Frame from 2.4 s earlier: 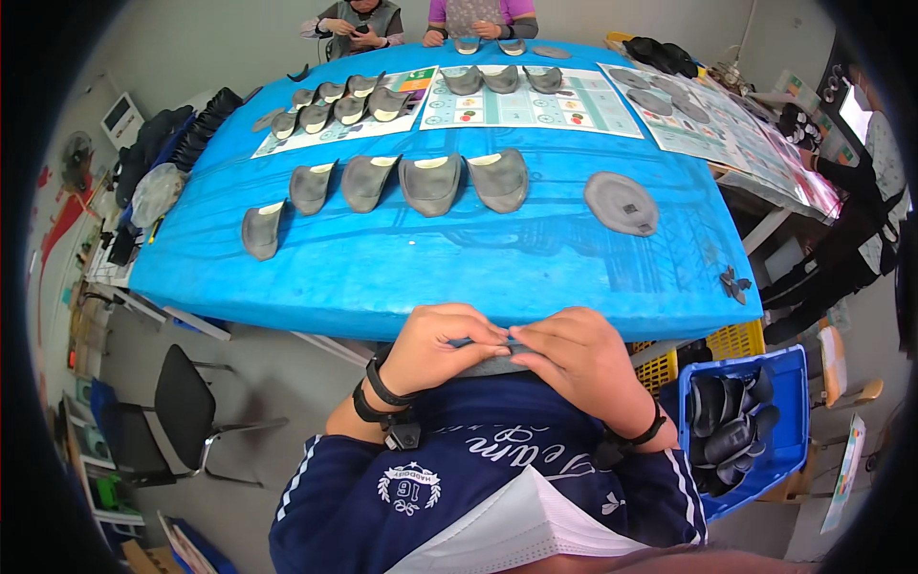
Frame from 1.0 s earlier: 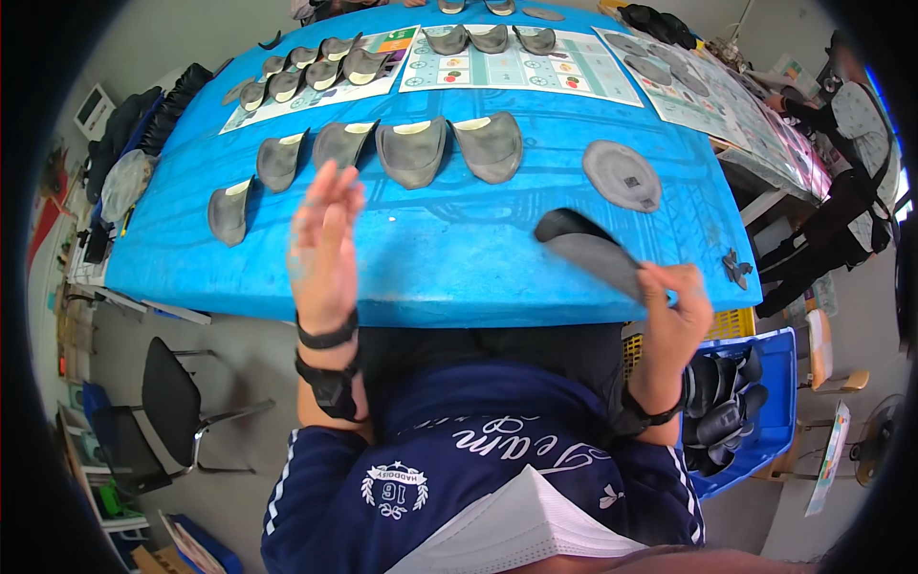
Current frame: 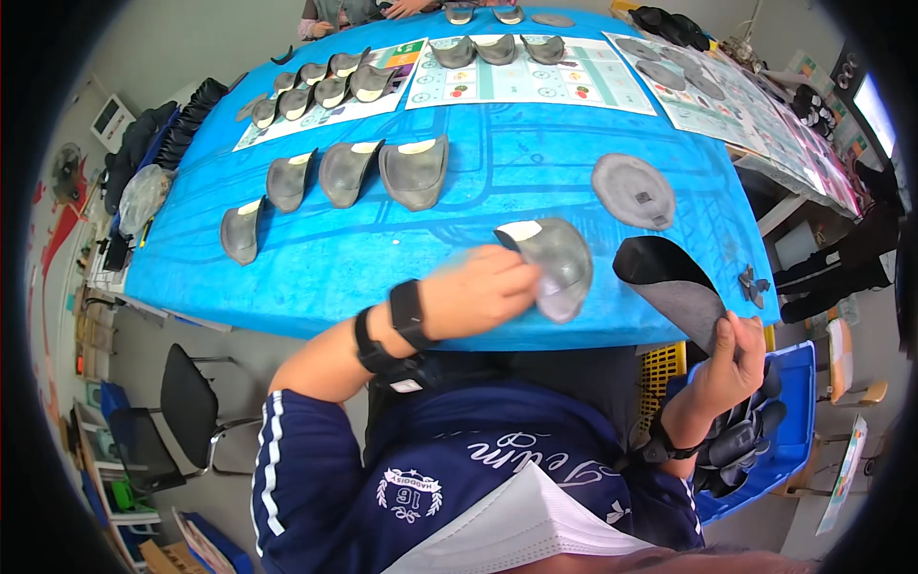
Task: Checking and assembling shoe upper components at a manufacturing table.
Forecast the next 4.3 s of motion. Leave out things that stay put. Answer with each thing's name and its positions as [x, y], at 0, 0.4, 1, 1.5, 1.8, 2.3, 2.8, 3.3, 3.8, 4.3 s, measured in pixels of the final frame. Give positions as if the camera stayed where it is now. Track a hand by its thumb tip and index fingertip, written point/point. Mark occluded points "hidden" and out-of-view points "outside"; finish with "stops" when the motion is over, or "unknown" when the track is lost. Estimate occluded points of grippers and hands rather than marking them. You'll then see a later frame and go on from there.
black and gray curled shoe lining: [670, 287] [652, 278] [639, 282] [629, 287] [628, 287] [633, 283] [633, 292] stops
gray shoe upper with cream tab: [551, 267] [491, 249] [486, 277] stops
left hand: [508, 298]/[527, 287] [476, 273]/[450, 195] [448, 321]/[465, 226] [461, 325]/[459, 236] [364, 299]/[361, 309] [331, 290]/[327, 294] [318, 296]/[328, 282] [254, 256]/[256, 211] [358, 229]/[399, 197] [435, 257]/[484, 207]
right hand: [716, 316]/[724, 314] [703, 307]/[713, 305] [693, 309]/[702, 307] [682, 314]/[692, 312] stops

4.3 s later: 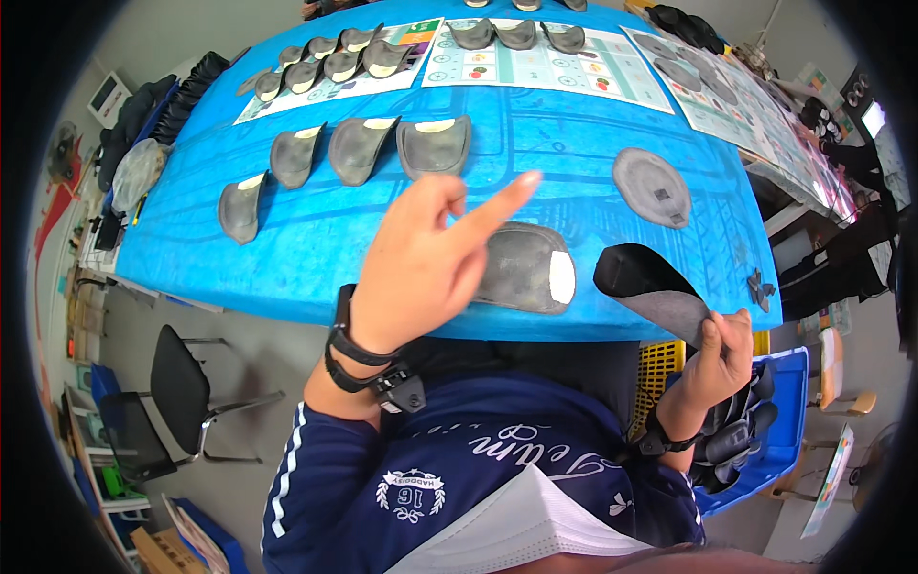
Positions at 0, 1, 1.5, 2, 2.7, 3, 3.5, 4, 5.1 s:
black and gray curled shoe lining: [651, 290] [657, 292] [661, 293] [659, 293] [650, 293] [652, 294] [650, 293] [654, 296] [632, 286]
left hand: [464, 241]/[524, 191] [477, 190]/[561, 126] [386, 208]/[419, 165] [314, 185]/[330, 133] [239, 190]/[236, 126] [238, 187]/[239, 116] [265, 180]/[288, 111] [368, 313]/[393, 315] [461, 319]/[464, 233]
right hand: [701, 316]/[710, 313] [704, 320]/[714, 317] [709, 321]/[717, 320] [709, 320]/[716, 319] [702, 320]/[709, 319] [703, 321]/[710, 319] [701, 321]/[709, 318] [701, 324]/[709, 323] [682, 310]/[692, 309]

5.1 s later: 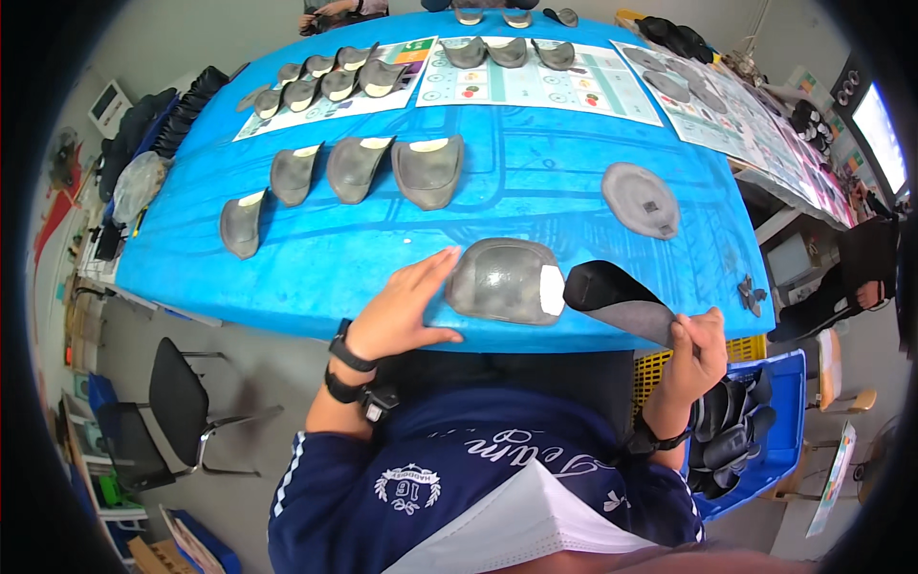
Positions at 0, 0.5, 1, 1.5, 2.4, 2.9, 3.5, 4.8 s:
black and gray curled shoe lining: [618, 300] [620, 307] [637, 268] [621, 202] [621, 201] [722, 202] [683, 199] [677, 230]
gray shoe upper with cream tab: [505, 281] [505, 281] [505, 281] [505, 281] [505, 281] [505, 281] [505, 281] [490, 305]
gray shoe upper with cream tab: [380, 77] [380, 77] [380, 77] [380, 77] [388, 78] [385, 74] [168, 196] [199, 247]
left hand: [455, 336]/[457, 254] [463, 330]/[457, 245] [382, 176]/[345, 101] [387, 114]/[354, 79] [397, 102]/[362, 59] [387, 93]/[352, 49] [179, 201]/[133, 202] [449, 277]/[451, 277]
right hand: [668, 321]/[677, 319] [668, 325]/[678, 324] [683, 292]/[691, 289] [671, 223]/[677, 217] [665, 217]/[672, 216] [741, 258]/[742, 254] [720, 243]/[722, 239] [720, 265]/[725, 263]

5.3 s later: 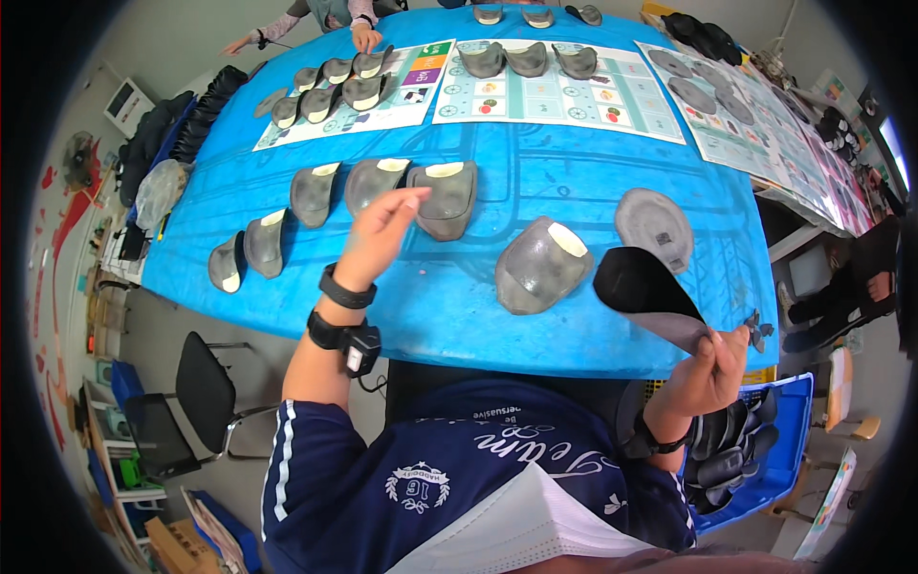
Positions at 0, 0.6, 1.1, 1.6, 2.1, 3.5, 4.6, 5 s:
black and gray curled shoe lining: [648, 294] [653, 335] [671, 369] [663, 355] [653, 338] [542, 357] [525, 334] [532, 331]
gray shoe upper with cream tab: [542, 265] [542, 265] [542, 265] [553, 264] [521, 309] stops
left hand: [419, 206]/[429, 195] [482, 440]/[484, 442] [538, 400]/[562, 385] [555, 312]/[547, 209] [497, 356]/[491, 256] [444, 328]/[454, 305] [438, 317]/[442, 289] [335, 180]/[345, 154]
right hand: [702, 332]/[706, 335] [696, 371]/[702, 369] [712, 402]/[715, 405] [703, 387]/[707, 388] [695, 370]/[699, 370] [594, 356]/[596, 351] [576, 336]/[583, 340] [585, 328]/[591, 329]

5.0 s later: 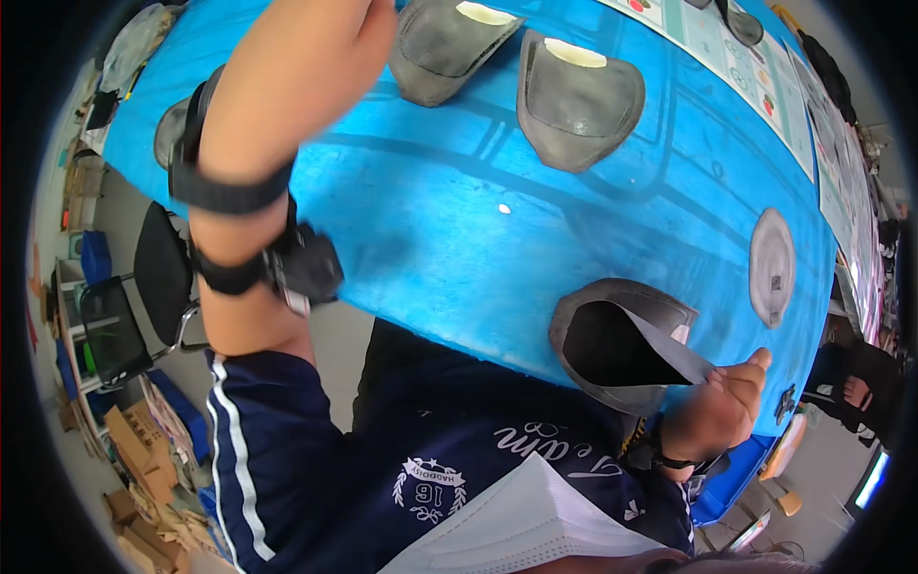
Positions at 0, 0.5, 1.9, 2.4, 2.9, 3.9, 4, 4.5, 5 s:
black and gray curled shoe lining: [628, 347] [627, 341] [648, 330] [645, 328] [645, 332] [644, 398] [628, 373] [625, 396] [629, 376]
right hand: [698, 381]/[706, 388] [695, 377]/[703, 390] [703, 373]/[716, 385] [703, 370]/[714, 383] [707, 379]/[715, 391] [704, 431]/[703, 437] [693, 413]/[700, 416] [682, 436]/[693, 436] [684, 413]/[691, 414]

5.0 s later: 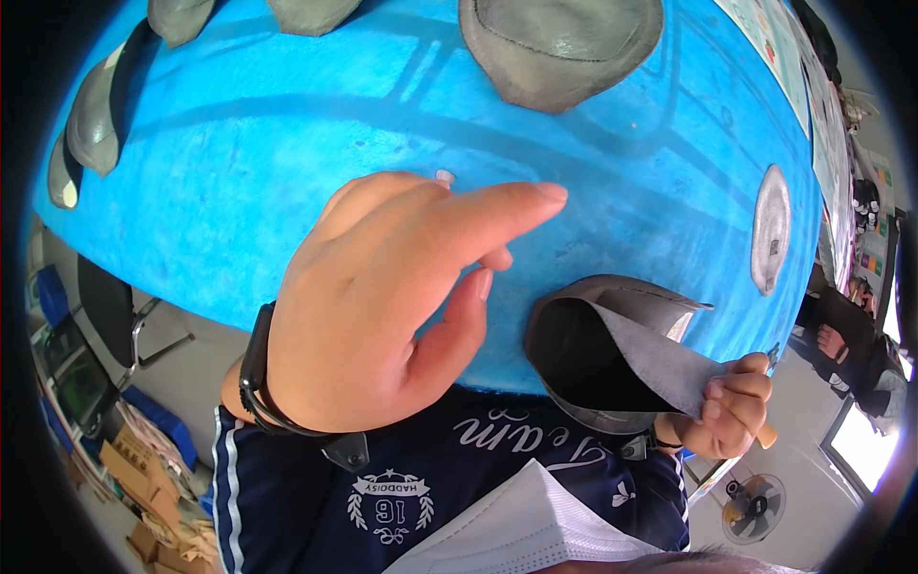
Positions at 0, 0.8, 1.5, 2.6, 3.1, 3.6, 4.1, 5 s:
black and gray curled shoe lining: [620, 362] [753, 338] [606, 382] [624, 363] [621, 361] stops
left hand: [440, 267]/[525, 197] [405, 243]/[445, 172] [429, 248]/[498, 200] [432, 265]/[531, 247] [434, 267]/[532, 249] [432, 267]/[529, 251] [480, 316]/[542, 309] [569, 439]/[630, 406]
right hand: [685, 407]/[694, 410] [779, 404]/[775, 387] [675, 427]/[696, 430] [692, 406]/[706, 409] [690, 405]/[707, 406] [690, 406]/[704, 407] [682, 402]/[699, 403] [645, 385]/[665, 381]

